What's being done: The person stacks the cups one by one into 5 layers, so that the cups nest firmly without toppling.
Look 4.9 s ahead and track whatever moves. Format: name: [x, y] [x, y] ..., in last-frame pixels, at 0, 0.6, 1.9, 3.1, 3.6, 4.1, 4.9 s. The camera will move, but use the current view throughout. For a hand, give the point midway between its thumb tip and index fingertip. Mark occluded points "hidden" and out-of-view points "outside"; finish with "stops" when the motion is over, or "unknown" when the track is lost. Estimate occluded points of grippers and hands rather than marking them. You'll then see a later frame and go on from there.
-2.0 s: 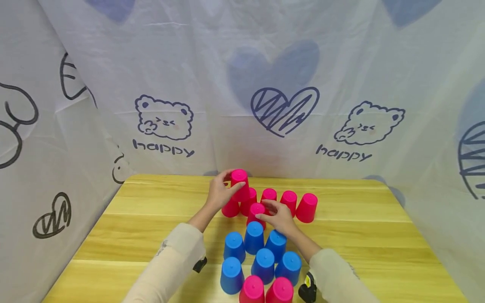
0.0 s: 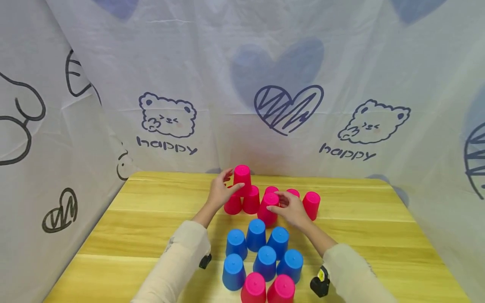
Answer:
pink plastic cup: [269, 209] [279, 203] [301, 190] [306, 187] stops
left hand: [236, 174] [233, 180] [226, 201] [232, 220] [238, 226] [243, 231] [244, 255]
right hand: [269, 197] [278, 192] [299, 180] [305, 177] [306, 176] [310, 182] [307, 210]

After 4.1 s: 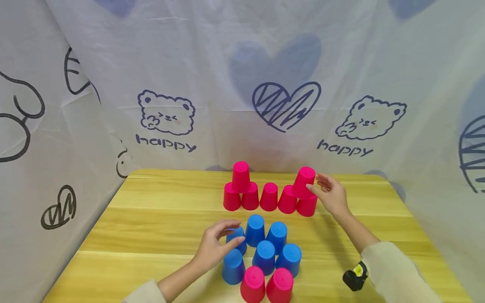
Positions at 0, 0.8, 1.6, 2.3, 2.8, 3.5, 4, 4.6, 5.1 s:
pink plastic cup: [253, 284] [253, 284] [253, 284] [253, 284] [253, 284] [255, 283] [257, 286] [258, 285] [259, 276]
pink plastic cup: [280, 286] [280, 286] [280, 286] [280, 286] [280, 286] [280, 285] [282, 286] [286, 284] [289, 276]
left hand: [242, 226] [243, 249] [243, 266] [245, 271] [248, 273] [254, 271] [258, 274] [259, 272] [257, 264]
right hand: [308, 178] [305, 205] [295, 241] [287, 269] [280, 271] [278, 272] [279, 270] [283, 268] [286, 260]

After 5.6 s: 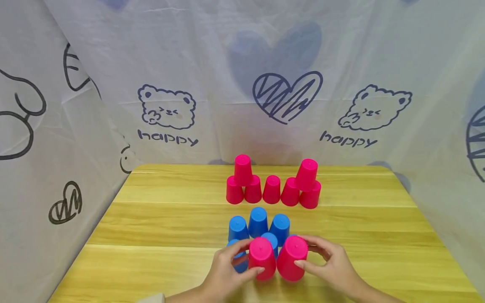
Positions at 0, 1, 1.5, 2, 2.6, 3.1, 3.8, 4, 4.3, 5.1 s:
pink plastic cup: [262, 258] [256, 232] [254, 222] [252, 213] [254, 203] [256, 191] [256, 181] [259, 179] [262, 176] [265, 171]
pink plastic cup: [293, 258] [292, 233] [291, 216] [290, 207] [290, 199] [287, 191] [287, 182] [287, 180] [286, 178] [284, 174]
left hand: [259, 247] [253, 225] [250, 215] [248, 207] [251, 197] [253, 187] [254, 177] [255, 174] [258, 171] [262, 167]
right hand: [292, 243] [294, 219] [293, 205] [291, 197] [290, 188] [288, 181] [287, 173] [286, 171] [286, 169] [283, 166]

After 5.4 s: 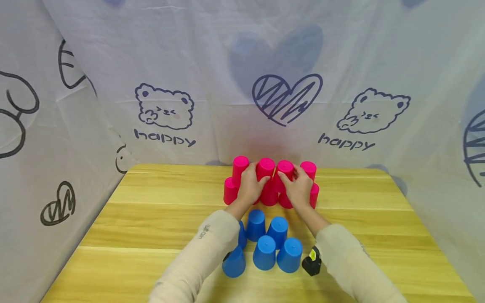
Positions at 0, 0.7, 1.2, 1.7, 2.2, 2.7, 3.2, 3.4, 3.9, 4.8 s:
left hand: [261, 168] [261, 168] [262, 166] [260, 165] [260, 164] [263, 164] [259, 171] [255, 177] [244, 192] [237, 215]
right hand: [281, 167] [279, 166] [281, 164] [280, 164] [278, 163] [279, 168] [280, 179] [277, 185] [278, 199] [276, 214]

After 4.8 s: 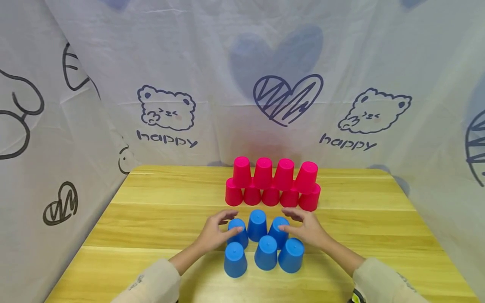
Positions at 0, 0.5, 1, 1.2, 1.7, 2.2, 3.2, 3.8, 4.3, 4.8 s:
blue plastic cup: [237, 232] [237, 232] [238, 231] [238, 231] [236, 230] [235, 231] [235, 221] [233, 206] [234, 199] [238, 189]
blue plastic cup: [279, 231] [279, 231] [279, 231] [279, 230] [279, 230] [280, 229] [283, 218] [285, 208] [286, 199] [286, 190]
left hand: [239, 215] [238, 221] [239, 222] [239, 223] [238, 223] [237, 222] [236, 207] [233, 194] [234, 187] [237, 176]
right hand: [278, 214] [279, 217] [278, 218] [277, 219] [275, 221] [275, 219] [279, 205] [281, 196] [282, 189] [284, 178]

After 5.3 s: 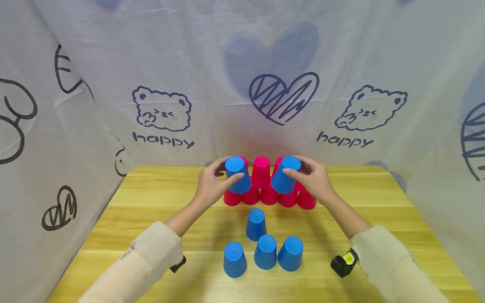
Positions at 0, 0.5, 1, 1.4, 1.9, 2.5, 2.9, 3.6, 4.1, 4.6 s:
blue plastic cup: [238, 174] [239, 162] [244, 157] [244, 151] [248, 149] stops
blue plastic cup: [286, 175] [283, 163] [282, 153] [278, 151] stops
left hand: [236, 165] [237, 153] [242, 148] [243, 142] [248, 141] [248, 140] [248, 140] [243, 142] [237, 149] [227, 161]
right hand: [285, 162] [282, 150] [280, 143] [274, 139] [273, 138] [273, 139] [278, 139] [287, 143] [291, 153] [294, 170]

